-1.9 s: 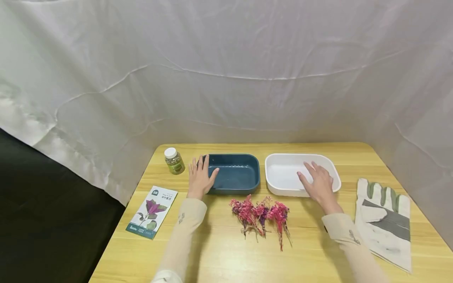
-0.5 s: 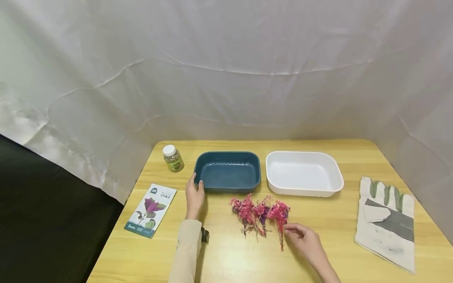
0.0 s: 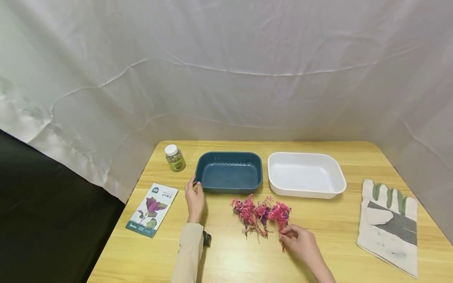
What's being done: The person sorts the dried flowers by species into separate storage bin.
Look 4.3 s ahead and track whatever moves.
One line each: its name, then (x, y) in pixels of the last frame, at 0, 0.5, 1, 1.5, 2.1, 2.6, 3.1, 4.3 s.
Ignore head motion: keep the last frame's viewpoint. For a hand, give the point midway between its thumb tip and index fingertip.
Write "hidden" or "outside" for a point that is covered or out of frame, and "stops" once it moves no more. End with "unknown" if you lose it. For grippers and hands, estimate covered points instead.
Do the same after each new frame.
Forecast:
pink dried flower sprig: (280, 215) (281, 213) (278, 203) (266, 182) (250, 166) (243, 171) stops
right hand: (282, 236) (283, 233) (280, 220) (267, 200) (253, 181) (249, 176) (250, 179) (260, 222)

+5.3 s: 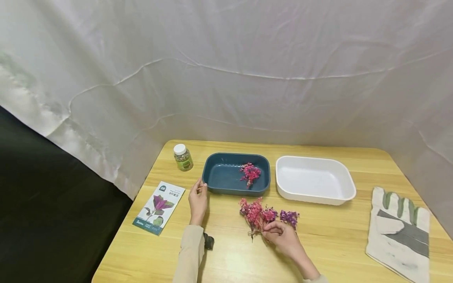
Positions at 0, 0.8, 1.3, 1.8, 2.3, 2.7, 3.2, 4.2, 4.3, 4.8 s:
pink dried flower sprig: (253, 212) (252, 202) (247, 181) (244, 171) (240, 172) (239, 175) stops
right hand: (266, 234) (262, 219) (255, 200) (250, 184) (245, 179) (248, 181) (251, 193) (264, 229) stops

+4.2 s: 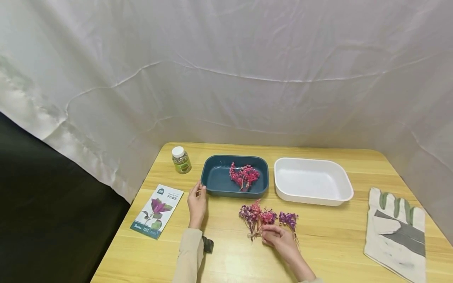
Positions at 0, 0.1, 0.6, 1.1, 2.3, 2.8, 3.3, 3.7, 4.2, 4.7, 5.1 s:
pink dried flower sprig: (261, 215) (261, 215) (261, 214) (262, 214) (258, 183) (250, 172) (247, 175) stops
left hand: (203, 184) (204, 184) (204, 184) (204, 183) (204, 184) (204, 184) (204, 184) (204, 184) (204, 184) (206, 190) (227, 208)
right hand: (264, 231) (263, 231) (261, 230) (264, 230) (261, 193) (255, 181) (253, 181) (260, 182) (297, 188) (341, 194) (349, 196)

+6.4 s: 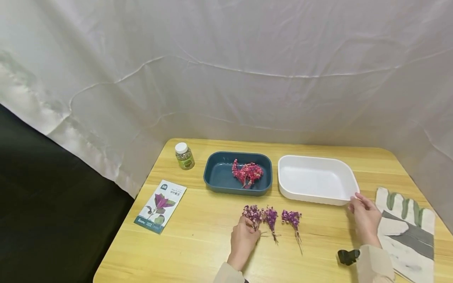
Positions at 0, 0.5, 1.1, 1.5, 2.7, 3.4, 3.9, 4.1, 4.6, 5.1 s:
purple and white dried flower sprig: (253, 214) (246, 213) (263, 202) (278, 187) (292, 182) (303, 184) stops
left hand: (259, 229) (252, 228) (266, 217) (279, 201) (287, 178) (278, 185) (272, 210) (274, 219) (276, 230) (273, 231)

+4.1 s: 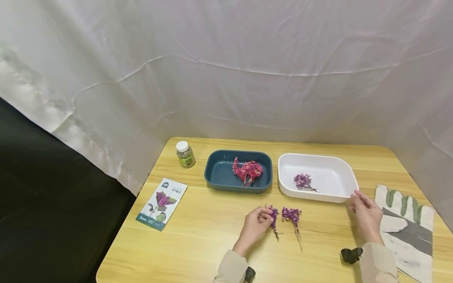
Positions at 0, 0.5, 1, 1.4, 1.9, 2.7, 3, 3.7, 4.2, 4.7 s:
purple dried flower sprig: (273, 215) (273, 215) (270, 212) (268, 212) (269, 203) (286, 178) (285, 176) (294, 183) stops
left hand: (274, 216) (276, 227) (273, 228) (273, 224) (275, 216) (289, 190) (288, 186) (287, 186) (288, 200) (299, 222)

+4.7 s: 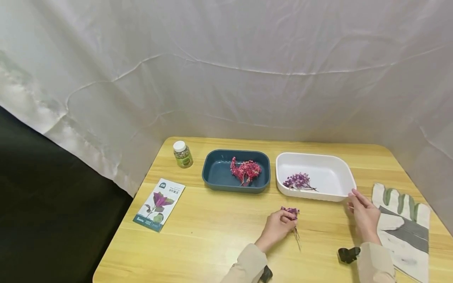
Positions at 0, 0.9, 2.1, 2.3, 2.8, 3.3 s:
purple dried flower sprig: (291, 213) (288, 211) (290, 174) (289, 168) (287, 162) (298, 176)
left hand: (297, 221) (295, 224) (297, 185) (296, 178) (296, 171) (291, 174)

